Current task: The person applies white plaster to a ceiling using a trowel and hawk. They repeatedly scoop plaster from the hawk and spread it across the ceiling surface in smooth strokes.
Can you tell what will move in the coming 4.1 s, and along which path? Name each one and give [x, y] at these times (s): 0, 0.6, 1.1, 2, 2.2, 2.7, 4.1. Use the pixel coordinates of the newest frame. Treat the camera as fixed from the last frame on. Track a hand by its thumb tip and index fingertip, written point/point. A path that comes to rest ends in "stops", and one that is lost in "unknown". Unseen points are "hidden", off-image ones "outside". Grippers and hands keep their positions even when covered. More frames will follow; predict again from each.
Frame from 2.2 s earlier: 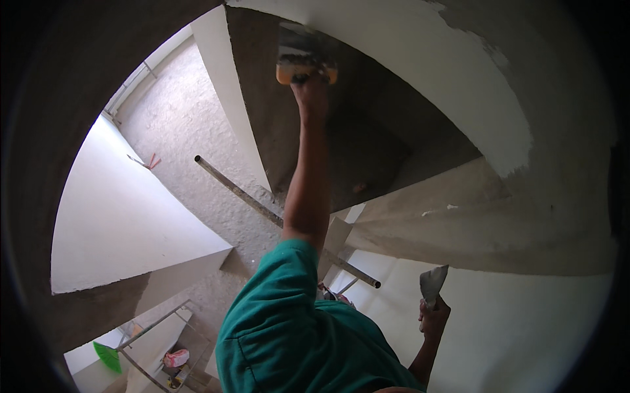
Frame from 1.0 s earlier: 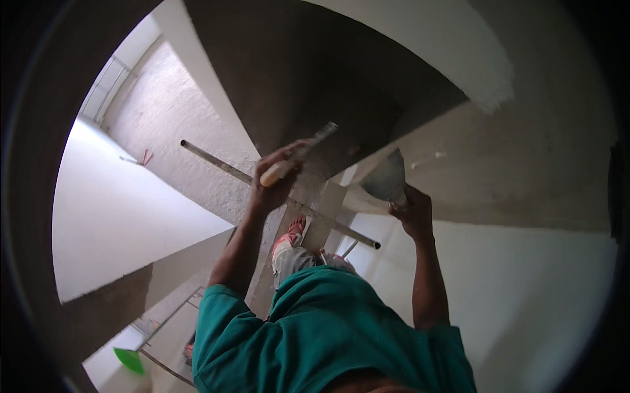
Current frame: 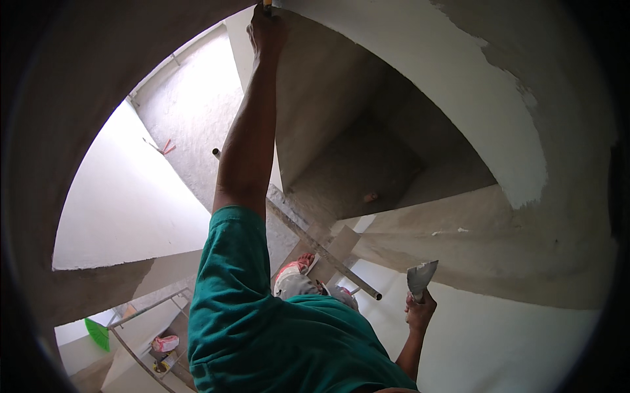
wide scraper with orange handle: [267, 5] [331, 29] [252, 3] [456, 140] [413, 164] [375, 70] [462, 177]
small metal putty knife: [420, 280] [428, 276] [429, 276] [430, 296] [427, 301] [421, 306] [419, 307]
left hand: [274, 17]/[266, 4] [337, 51]/[328, 32] [263, 19]/[253, 14] [442, 169]/[449, 133] [418, 188]/[415, 169] [378, 98]/[371, 79] [452, 196]/[461, 170]
right hand: [408, 295]/[411, 293] [418, 287]/[420, 289] [417, 291]/[421, 289] [417, 309]/[421, 306] [417, 313]/[420, 309] [412, 316]/[415, 313] [410, 317]/[411, 314]

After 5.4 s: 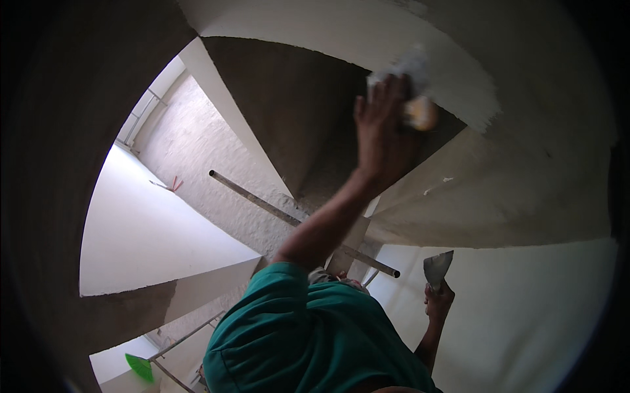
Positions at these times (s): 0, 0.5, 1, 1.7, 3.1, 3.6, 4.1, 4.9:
wide scraper with orange handle: [408, 88] [190, 33] [320, 43] [177, 36] [295, 184] [326, 223] [349, 152] [319, 79]
small metal putty knife: [437, 271] [437, 269] [437, 270] [434, 266] [407, 216] [384, 187] [436, 222] [445, 229]
left hand: [410, 125]/[399, 78] [207, 43]/[201, 39] [342, 69]/[318, 44] [196, 44]/[190, 44] [295, 210]/[284, 188] [329, 236]/[324, 225] [364, 171]/[364, 164] [347, 84]/[348, 81]
right hand: [428, 284]/[429, 284] [428, 288]/[431, 283] [428, 287]/[430, 283] [425, 282]/[428, 281] [405, 247]/[411, 230] [393, 221]/[398, 203] [432, 246]/[433, 242] [440, 251]/[441, 248]

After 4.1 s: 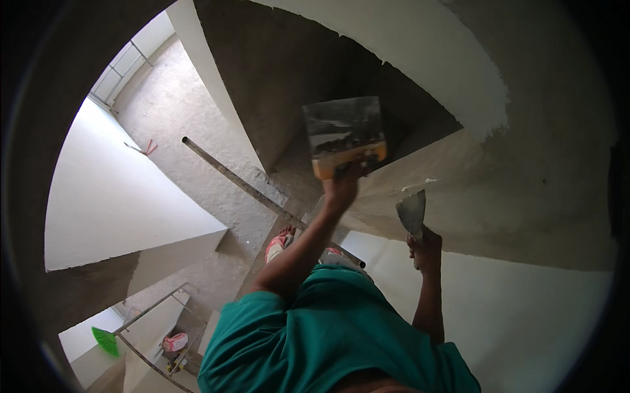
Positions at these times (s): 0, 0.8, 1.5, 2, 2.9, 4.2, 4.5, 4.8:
wide scraper with orange handle: [345, 137] [333, 64] [283, 32] [237, 13] [276, 133] [266, 167] [246, 194] [234, 157]
small metal putty knife: [412, 215] [420, 223] [418, 218] [415, 214] [382, 191] [390, 178] stops
left hand: [356, 156]/[357, 150] [359, 74]/[360, 71] [305, 38]/[308, 36] [255, 16]/[252, 12] [256, 137]/[265, 111] [259, 157]/[265, 158] [250, 200]/[246, 195] [232, 160]/[228, 158]
right hand: [407, 236]/[408, 233] [413, 243]/[414, 240] [411, 238]/[412, 237] [408, 234]/[409, 233] [383, 217]/[388, 205] [388, 197]/[394, 184] [382, 200]/[384, 199] [380, 198]/[383, 196]

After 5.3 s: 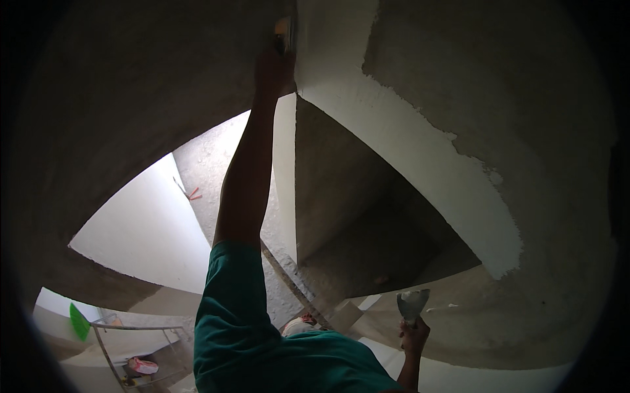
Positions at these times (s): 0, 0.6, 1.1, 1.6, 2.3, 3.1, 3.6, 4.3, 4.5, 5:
wide scraper with orange handle: [285, 34] [290, 24] [298, 23] [286, 17] [359, 25] [385, 30] [326, 19] [353, 14] [342, 60] [327, 7]
left hand: [292, 53]/[281, 55] [296, 43]/[285, 47] [303, 43]/[293, 47] [302, 39]/[290, 40] [353, 49]/[342, 42] [375, 54]/[363, 48] [301, 37]/[311, 10] [330, 27]/[348, 3] [324, 71]/[339, 49] [306, 4]/outside

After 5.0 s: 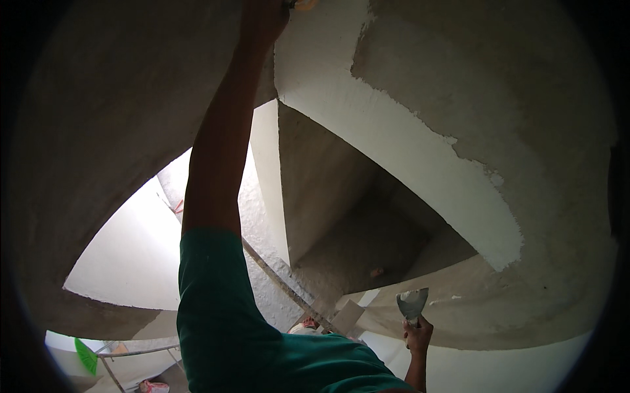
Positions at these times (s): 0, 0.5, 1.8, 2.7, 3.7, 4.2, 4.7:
wide scraper with orange handle: [303, 4] [309, 29] [299, 24] [293, 126] [350, 257] [361, 310] [377, 315]
small metal putty knife: [411, 305] [413, 306] [413, 306] [412, 304] [411, 296] [392, 291] [409, 302]
left hand: [279, 2]/outside [287, 44]/[302, 18] [278, 20]/outside [281, 135]/[287, 117] [325, 261]/[328, 259] [356, 287]/[360, 281] [329, 48]/[324, 20]
right hand: [404, 322]/[407, 322] [405, 321]/[408, 323] [405, 321]/[408, 323] [405, 320]/[408, 320] [397, 312]/[401, 309] [380, 305]/[387, 302] [393, 313]/[400, 312]

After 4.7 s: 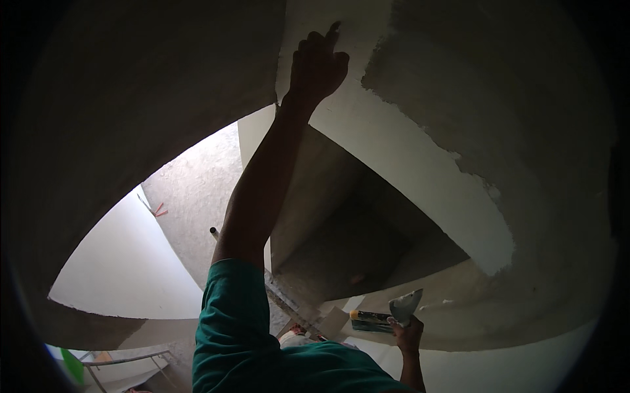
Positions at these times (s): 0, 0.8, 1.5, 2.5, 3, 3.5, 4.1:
wide scraper with orange handle: [373, 321] [374, 323] [350, 309] [303, 26] [290, 14] [283, 10] [363, 134]
small metal putty knife: [405, 308] [404, 309] [381, 288] [408, 307] stops
left hand: [339, 55]/[335, 26] [339, 50]/[335, 25] [348, 312]/[355, 304] [302, 47]/[294, 39] [295, 36]/[289, 31] [289, 34]/[281, 28] [367, 160]/[352, 136]
right hand: [389, 319]/[395, 318] [389, 322]/[395, 320] [376, 307]/[380, 299] [397, 321]/[402, 319] stops

